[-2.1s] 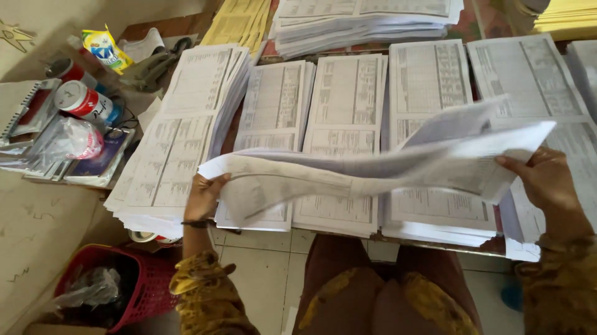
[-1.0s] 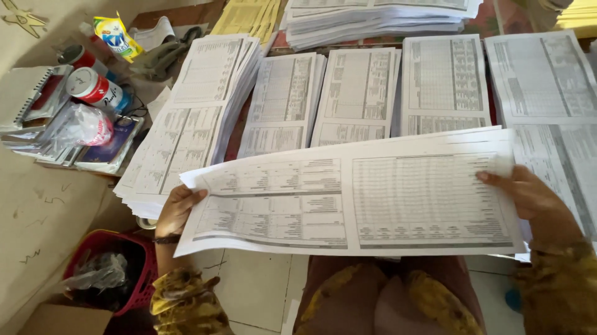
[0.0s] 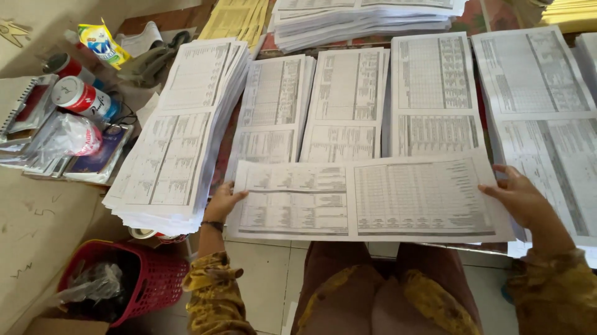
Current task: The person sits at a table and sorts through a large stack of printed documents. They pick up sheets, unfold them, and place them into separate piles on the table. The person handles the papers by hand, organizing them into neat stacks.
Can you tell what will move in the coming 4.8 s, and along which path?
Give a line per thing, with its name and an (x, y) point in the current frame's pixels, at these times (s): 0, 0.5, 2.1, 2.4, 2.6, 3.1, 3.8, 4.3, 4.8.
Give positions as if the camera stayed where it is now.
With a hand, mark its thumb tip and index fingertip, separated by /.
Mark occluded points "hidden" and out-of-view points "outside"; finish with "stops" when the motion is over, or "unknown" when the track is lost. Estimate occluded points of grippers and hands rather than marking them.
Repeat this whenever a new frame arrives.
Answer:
set of long printed sheets: (359, 199) (361, 199) (353, 168) (216, 97) (176, 103) (174, 119) stops
left hand: (247, 190)/(242, 183) (249, 189)/(247, 191) (215, 204)/(218, 195) (138, 204)/(136, 192) (129, 197)/(124, 186) (137, 200)/(136, 195) unknown
right hand: (482, 187)/(494, 169) (480, 191)/(483, 181) unknown

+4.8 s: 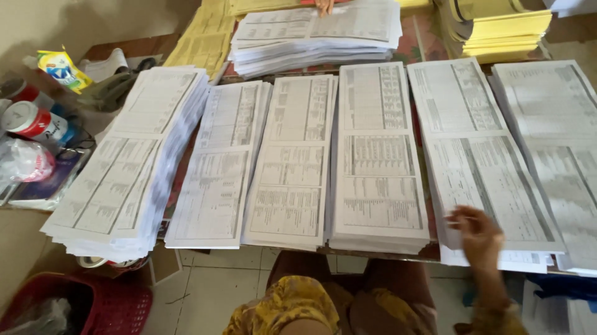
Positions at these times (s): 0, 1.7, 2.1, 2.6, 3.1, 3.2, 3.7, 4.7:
set of long printed sheets: (558, 149) (488, 148) (380, 154) (342, 133) (272, 164) (288, 151) (278, 100) (212, 187)
left hand: (401, 301)/outside (384, 246)/(376, 211) (357, 236)/(358, 234) (286, 246)/(272, 217) (269, 237)/(255, 211) (241, 255)/(227, 228) (246, 218)/(249, 206) (242, 261)/(239, 236)
right hand: (460, 217)/(458, 210) (539, 206)/(541, 174) (372, 242)/(367, 225) (403, 163)/(378, 142) (304, 217)/(305, 214) (347, 168)/(346, 169) (338, 82)/(338, 77) (263, 220)/(249, 198)

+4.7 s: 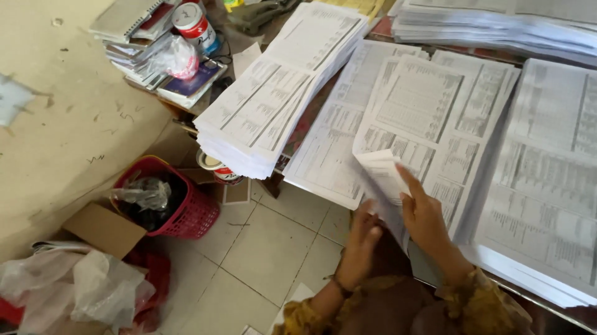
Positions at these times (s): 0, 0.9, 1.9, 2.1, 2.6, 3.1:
set of long printed sheets: (403, 144) (373, 142) (481, 181) (489, 183) (457, 191) (440, 216)
left hand: (377, 228)/(372, 202) (315, 217)/(318, 214) (306, 153)/(309, 155) (317, 150)/(321, 135) (323, 145)/(326, 139) (333, 168)/(332, 165)
right hand: (403, 195)/(400, 168) (474, 208)/(466, 206) outside outside outside (595, 252)/(593, 243)

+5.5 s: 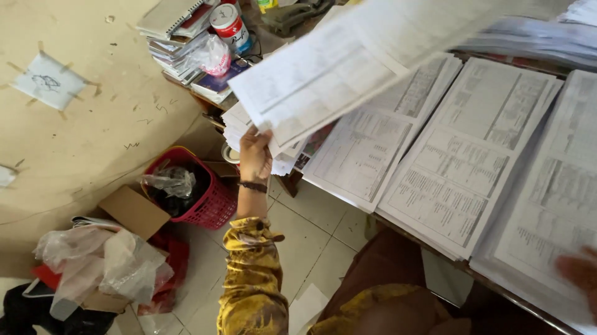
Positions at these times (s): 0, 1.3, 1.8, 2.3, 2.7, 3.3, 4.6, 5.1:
set of long printed sheets: (368, 51) (303, 75) stops
set of long printed sheets: outside outside outside outside outside outside (493, 163) (473, 166)
left hand: (270, 131)/(269, 119) (346, 183)/(341, 164) (596, 297)/outside outside outside (512, 276)/(519, 270) (360, 220)/(353, 188) (396, 219)/(389, 206)
right hand: (568, 277)/(560, 258) outside outside outside outside (517, 293)/(522, 284) (539, 210)/(546, 209) (483, 240)/(481, 225)

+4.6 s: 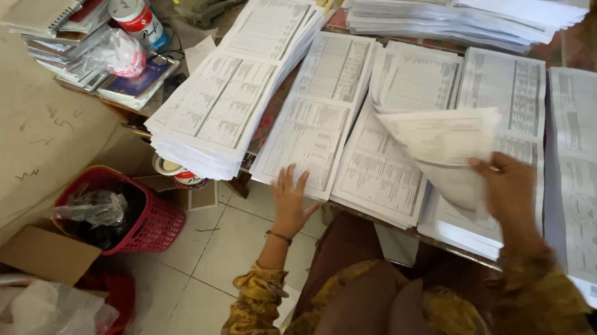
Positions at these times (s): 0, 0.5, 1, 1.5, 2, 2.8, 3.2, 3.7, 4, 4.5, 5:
set of long printed sheets: (429, 126) (414, 131) (432, 131) (470, 97) (427, 146) (425, 149) stops
left hand: (320, 202)/(308, 172) (354, 193)/(345, 183) (349, 207)/(347, 192) (351, 212)/(350, 195) (381, 232)/(379, 216) (418, 259)/(417, 234) (408, 261)/(412, 235) (415, 254)/(418, 236) (411, 252)/(414, 227) (414, 248)/(412, 229) (406, 237)/(411, 222)
right hand: (468, 162)/(473, 160) (429, 197)/(425, 184) (472, 187)/(474, 180) (592, 181)/(535, 140) (452, 247)/(440, 236) (418, 255)/(425, 237) (424, 248)/(421, 235) (415, 261)/(417, 246) (437, 241)/(434, 237) (450, 235)/(448, 233) (416, 248)/(413, 246)

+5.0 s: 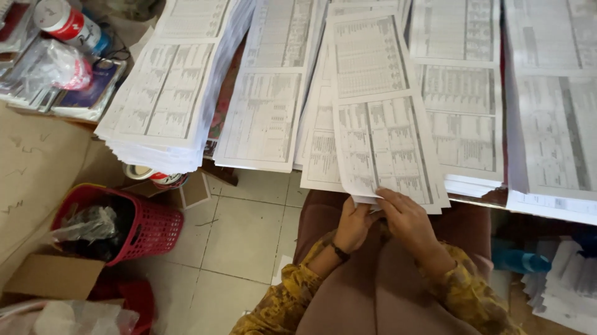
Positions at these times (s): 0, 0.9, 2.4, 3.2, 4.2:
set of long printed sheets: (381, 104) (433, 80) (440, 78) (467, 79) (471, 67)
long printed sheet: hidden (355, 136) (212, 333) stops
left hand: (371, 195)/(376, 180) (291, 202)/(299, 200) (226, 332)/(214, 327) (412, 192)/(415, 157) (434, 129)/(437, 135)
right hand: (380, 203)/(378, 203) (502, 149)/(499, 141) (505, 134)/(517, 126) (538, 127)/(515, 127) (547, 83)/(527, 86)

